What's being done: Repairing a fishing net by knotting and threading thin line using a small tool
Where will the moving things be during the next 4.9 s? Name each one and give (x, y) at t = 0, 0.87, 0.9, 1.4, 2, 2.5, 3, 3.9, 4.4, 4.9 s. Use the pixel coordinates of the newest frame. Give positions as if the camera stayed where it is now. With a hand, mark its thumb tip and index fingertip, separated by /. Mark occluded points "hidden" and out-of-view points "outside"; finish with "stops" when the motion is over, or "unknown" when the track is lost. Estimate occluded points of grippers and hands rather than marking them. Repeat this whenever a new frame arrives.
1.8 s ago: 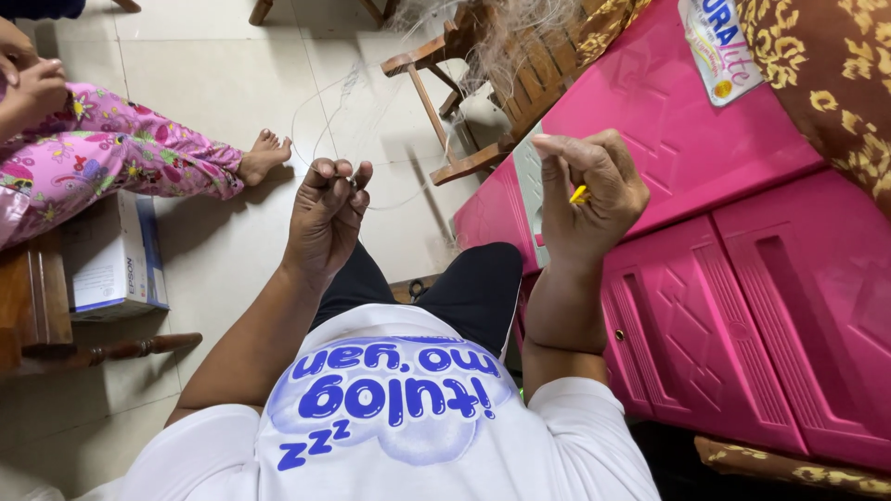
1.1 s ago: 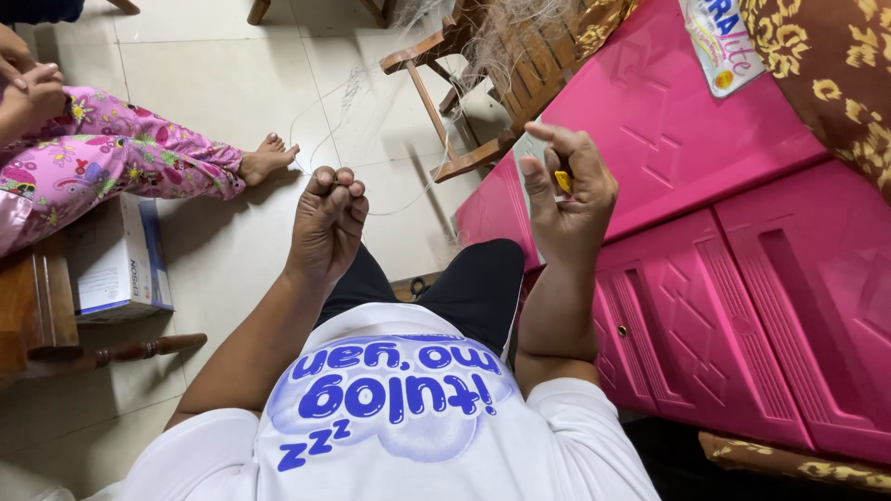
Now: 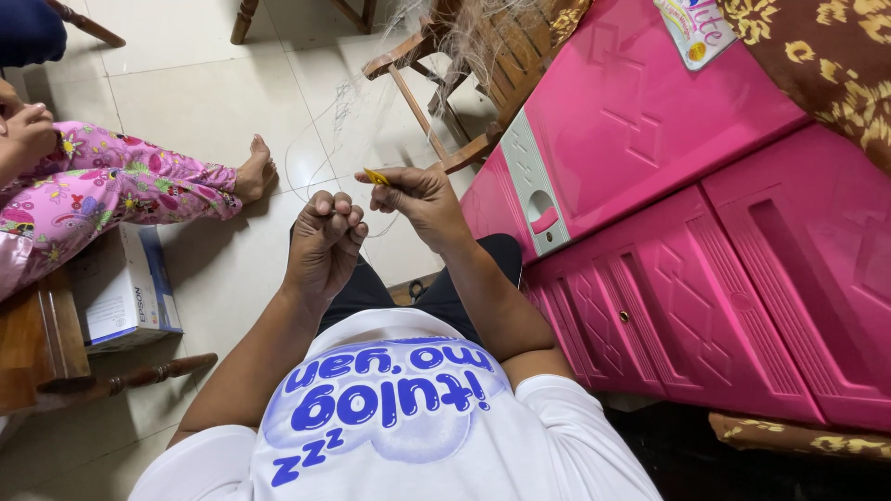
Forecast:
yellow netting needle: (377, 178) (362, 206) (362, 205) (583, 250) (411, 304) (393, 195) (366, 209) (448, 262) (477, 249) (418, 289)
clear nylon fishing net: (348, 109) (353, 115) (353, 116) (312, 102) (345, 112) (333, 106) (345, 114) (311, 101) (304, 101) (330, 103)
left hand: (342, 221)/(323, 213) (350, 218)/(333, 214) (351, 218)/(334, 214) (312, 198)/(294, 191) (359, 218)/(337, 209) (347, 208)/(321, 205) (353, 207)/(327, 203) (318, 188)/(293, 186) (293, 182)/(265, 180) (309, 191)/(305, 187)
right hand: (372, 189)/(365, 175) (359, 209)/(380, 168) (358, 211)/(372, 163) (604, 247)/(602, 243) (375, 315)/(340, 309) (396, 207)/(385, 190) (373, 206)/(367, 202) (432, 260)/(420, 247) (459, 240)/(449, 237) (391, 295)/(377, 288)

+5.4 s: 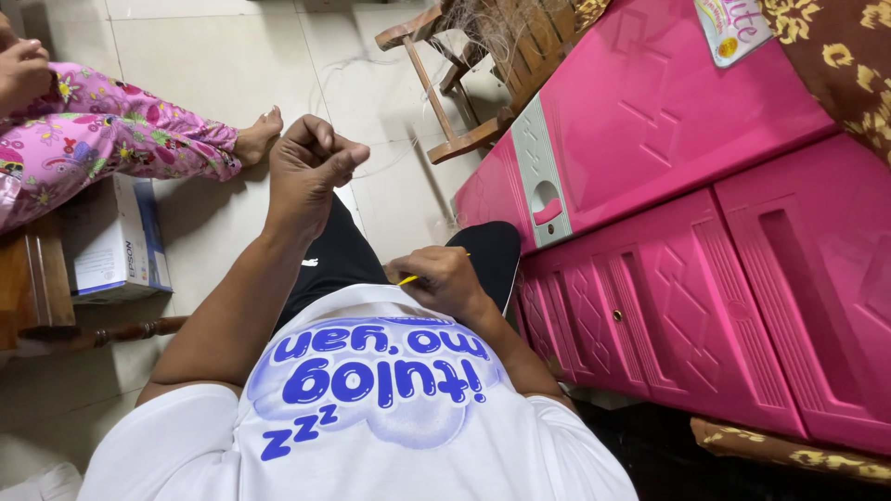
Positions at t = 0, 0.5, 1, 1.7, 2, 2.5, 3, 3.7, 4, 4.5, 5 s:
yellow netting needle: (425, 273) (455, 258) (499, 233) (447, 324) (450, 267) (398, 153) (387, 158) (378, 192) (472, 269) (453, 273) (443, 309)
clear nylon fishing net: (355, 72) (349, 73) (344, 59) (358, 52) (360, 66) (364, 66) (367, 66) (373, 68) (363, 64) (354, 58) (347, 62)
left hand: (360, 149)/(322, 148) (340, 140)/(305, 145) (344, 139)/(299, 150) (378, 174)/(349, 173) (352, 147)/(341, 143) (338, 137)/(341, 146) (348, 140)/(351, 148) (357, 140)/(353, 144) (346, 135)/(340, 140) (337, 128)/(329, 133) (373, 146)/(323, 156)
right hand: (400, 280)/(391, 273) (444, 249)/(435, 246) (484, 219)/(474, 214) (403, 316)/(385, 312) (455, 298)/(405, 236) (397, 147)/(399, 138) (384, 153)/(421, 139) (371, 223)/(364, 199) (488, 273)/(459, 269) (432, 268)/(422, 241) (408, 291)/(402, 295)

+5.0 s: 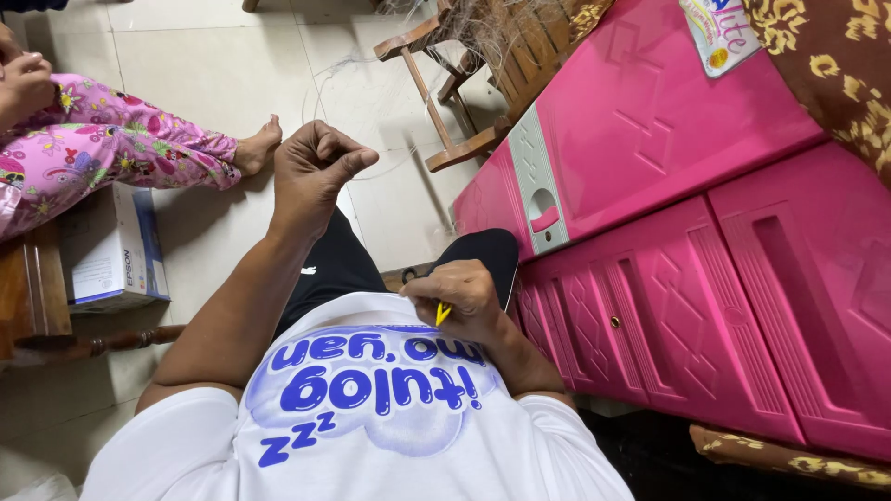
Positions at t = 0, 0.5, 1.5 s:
yellow netting needle: (443, 310) (394, 293) (371, 192)
clear nylon fishing net: (348, 70) (353, 71) (376, 80)
left hand: (374, 151)/(324, 161) (367, 173)/(332, 165) (369, 179)/(353, 170)
right hand: (409, 292)/(402, 296) (407, 328)/(343, 275) (371, 188)/(373, 176)

